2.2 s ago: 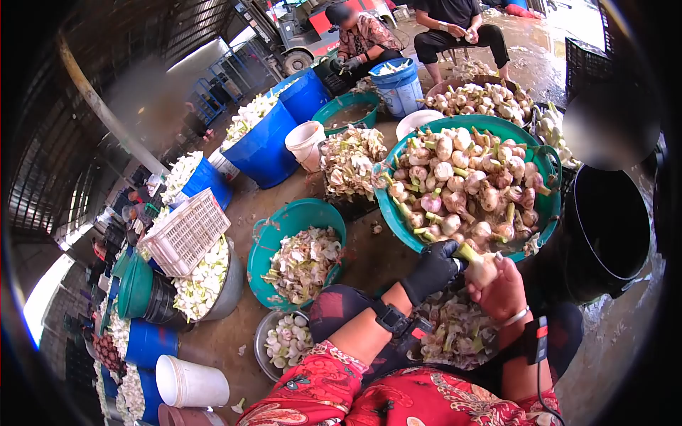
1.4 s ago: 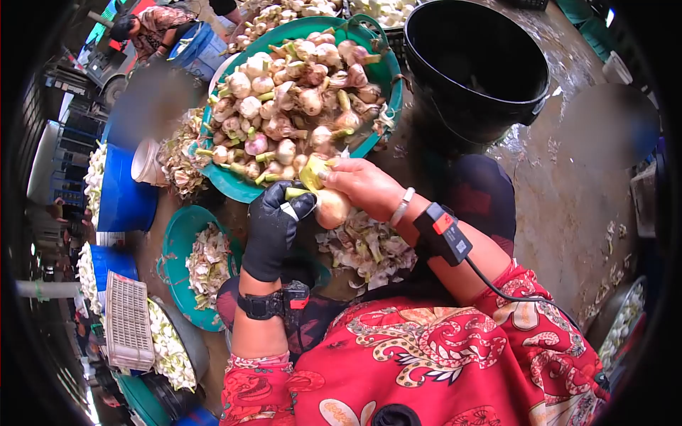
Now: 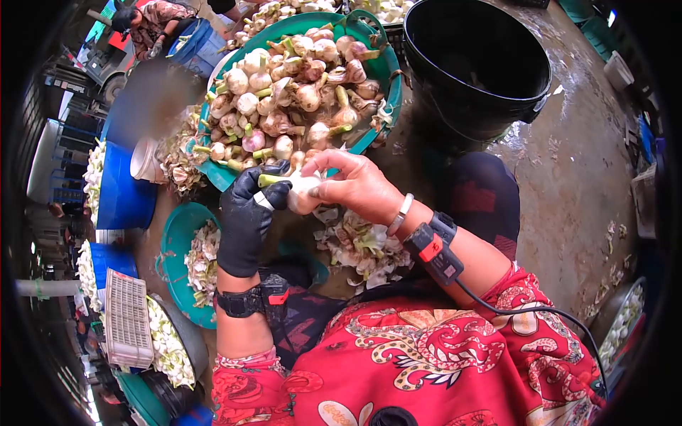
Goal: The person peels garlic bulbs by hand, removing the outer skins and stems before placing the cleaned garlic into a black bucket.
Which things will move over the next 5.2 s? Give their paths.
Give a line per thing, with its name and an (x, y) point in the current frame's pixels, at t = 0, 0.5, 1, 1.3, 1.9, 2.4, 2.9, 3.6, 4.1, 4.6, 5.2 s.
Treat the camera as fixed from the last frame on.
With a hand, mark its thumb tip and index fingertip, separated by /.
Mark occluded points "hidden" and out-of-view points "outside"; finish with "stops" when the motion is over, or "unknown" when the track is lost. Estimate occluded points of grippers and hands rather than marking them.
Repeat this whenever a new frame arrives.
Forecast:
garlic bulb with green stem: (304, 193) (303, 201) (332, 182) (482, 50) hidden hidden hidden hidden hidden hidden hidden
small pinkish garlic bulb: hidden hidden hidden hidden (312, 142) (320, 163) (323, 160) (318, 198) (320, 181) (319, 185) (287, 172)
left hand: (284, 185)/(282, 165) (293, 189)/(288, 179) (268, 178)/(273, 168) (295, 164)/(303, 153) (297, 137)/(303, 137) (294, 169)/(303, 164) (305, 173)/(309, 161) (290, 190)/(295, 181) (295, 199)/(302, 188) (277, 191)/(273, 169) (267, 188)/(267, 169)
right hand: (312, 191)/(308, 174) (322, 204)/(324, 196) (338, 172)/(320, 155) (436, 79)/(403, 78) (338, 146)/(338, 121) (311, 177)/(313, 147) (317, 171)/(317, 138) (318, 202)/(317, 191) (320, 188)/(320, 170) (323, 199)/(311, 168) (332, 205)/(336, 213)

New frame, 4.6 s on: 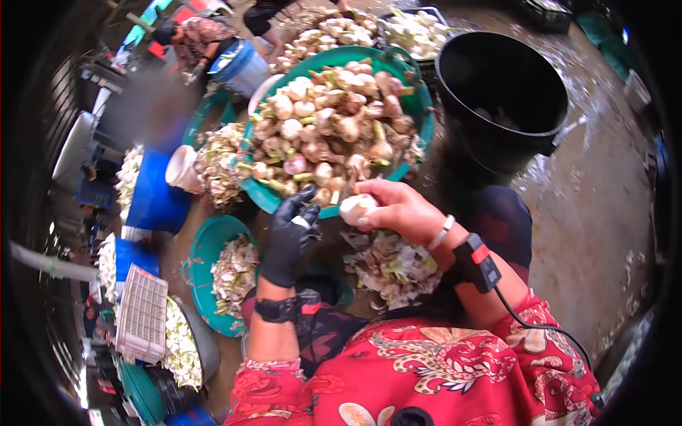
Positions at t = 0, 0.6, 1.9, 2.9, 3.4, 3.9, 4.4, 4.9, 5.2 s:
small pinkish garlic bulb: (357, 210) (329, 196) (209, 238) hidden hidden hidden hidden hidden hidden
left hand: (319, 213)/(316, 193) (311, 209)/(312, 192) (196, 248)/(197, 241) (344, 200)/(349, 195) (323, 202)/(336, 189) (341, 209)/(346, 203) (336, 211)/(341, 200) (349, 219)/(352, 207) (344, 219)/(349, 206)
right hand: (360, 222)/(351, 194) (368, 228)/(370, 236) (388, 177)/(382, 174) (393, 169)/(385, 161) (348, 213)/(345, 192) (351, 211)/(349, 192) (370, 186)/(363, 188) (364, 190)/(358, 206) (357, 211)/(358, 202)

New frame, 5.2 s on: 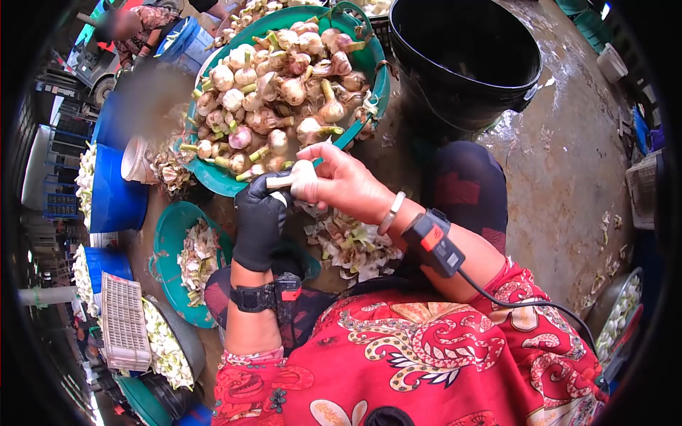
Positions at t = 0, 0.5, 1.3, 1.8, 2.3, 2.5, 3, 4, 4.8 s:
small white garlic bulb: (303, 178) (310, 173) (191, 219) hidden hidden hidden hidden hidden hidden
garlic bulb with green stem: (308, 131) (308, 131) (308, 131) (308, 131) (311, 136) (328, 138) (304, 159) (313, 209) (261, 174)
left hand: (291, 191)/(294, 175) (281, 193)/(278, 174) (176, 233)/(179, 219) (203, 347)/(202, 348) (301, 148)/(313, 125) (327, 140)/(330, 127) (276, 156)/(285, 143) (286, 189)/(288, 180) (238, 183)/(240, 166)
right hand: (302, 180)/(304, 169) (304, 182)/(303, 169) (322, 174)/(322, 156) (323, 231)/(316, 228) (330, 156)/(325, 157) (355, 117)/(351, 117) (297, 181)/(297, 131) (309, 167)/(292, 200) (329, 240)/(318, 232)

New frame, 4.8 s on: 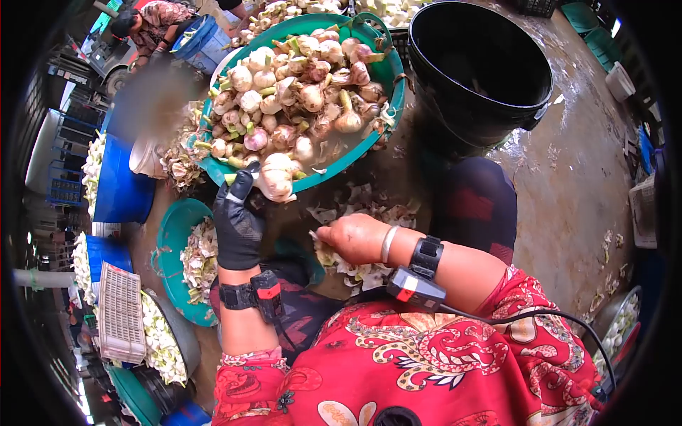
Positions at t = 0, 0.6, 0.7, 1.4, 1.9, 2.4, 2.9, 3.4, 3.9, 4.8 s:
garlic bulb with green stem: (276, 177) (315, 191) (316, 192) (298, 176) (301, 174) (364, 43) hidden hidden hidden hidden
garlic bulb with green stem: hidden hidden hidden hidden hidden hidden hidden (301, 149) (325, 167) (328, 180)
left hand: (256, 184)/(259, 167) (310, 190)/(309, 175) (309, 192)/(310, 178) (275, 182)/(282, 170) (287, 186)/(290, 169) (284, 63)/(310, 51) (307, 167)/(303, 150) (287, 156)/(292, 142) (301, 167)/(303, 153) (292, 185)/(296, 165)
right hand: (341, 246)/(330, 237) (327, 198)/(332, 190) (326, 202)/(332, 195) (315, 201)/(325, 199) (325, 212)/(340, 203) (352, 217)/(346, 214) (359, 211)/(348, 207) (332, 180)/(331, 135) (318, 190)/(322, 142) (323, 190)/(318, 156)

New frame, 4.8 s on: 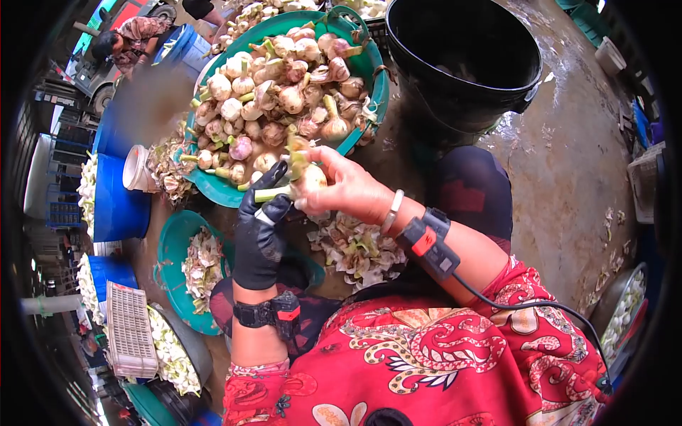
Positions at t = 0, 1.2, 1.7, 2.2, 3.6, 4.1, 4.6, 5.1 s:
garlic bulb with green stem: (309, 186) (301, 199) (247, 184) hidden hidden hidden hidden hidden
garlic bulb with green stem: hidden (292, 162) (292, 162) (296, 155) (312, 228) (302, 200) (294, 186) (292, 183)
left hand: (273, 196)/(275, 174) (289, 198)/(285, 183) (212, 183)/(230, 172) (293, 166)/(309, 145) (284, 189)/(290, 174) (275, 197)/(280, 184) (267, 192)/(273, 175) (269, 189)/(269, 173)
right hand: (304, 198)/(297, 162) (314, 200)/(314, 195) (332, 173)/(341, 173) (330, 216)/(331, 213) (296, 194)/(293, 221) (302, 182)/(298, 172) (302, 198)/(305, 172) (320, 204)/(319, 198)

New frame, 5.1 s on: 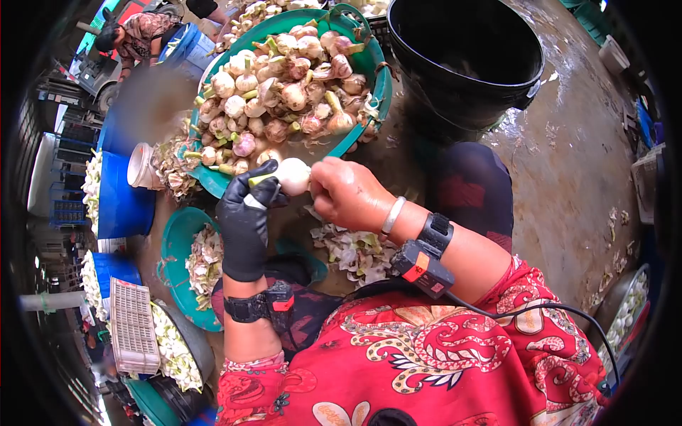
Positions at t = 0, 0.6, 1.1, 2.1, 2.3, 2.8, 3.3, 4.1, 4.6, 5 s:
garlic bulb with green stem: (293, 177) (301, 184) (316, 168) hidden hidden hidden hidden hidden hidden hidden
small garlic bulb with green stem: hidden hidden hidden (284, 173) (285, 186) (304, 182) (337, 198) (268, 195) (170, 291) hidden
left hand: (270, 183)/(271, 167) (282, 191)/(282, 174) (258, 183)/(268, 172) (270, 193)/(271, 178) (264, 190)/(268, 173) (280, 181)/(289, 176) (296, 192)/(305, 177) (232, 202)/(254, 191) (164, 303)/(167, 296) (222, 203)/(218, 184)
right hand: (321, 198)/(320, 192) (313, 190)/(318, 184) (324, 160)/(308, 150) (285, 184)/(275, 156) (282, 197)/(277, 178) (298, 189)/(297, 164) (327, 169)/(323, 201) (308, 179)/(302, 163) (320, 196)/(314, 196) (322, 208)/(314, 209)

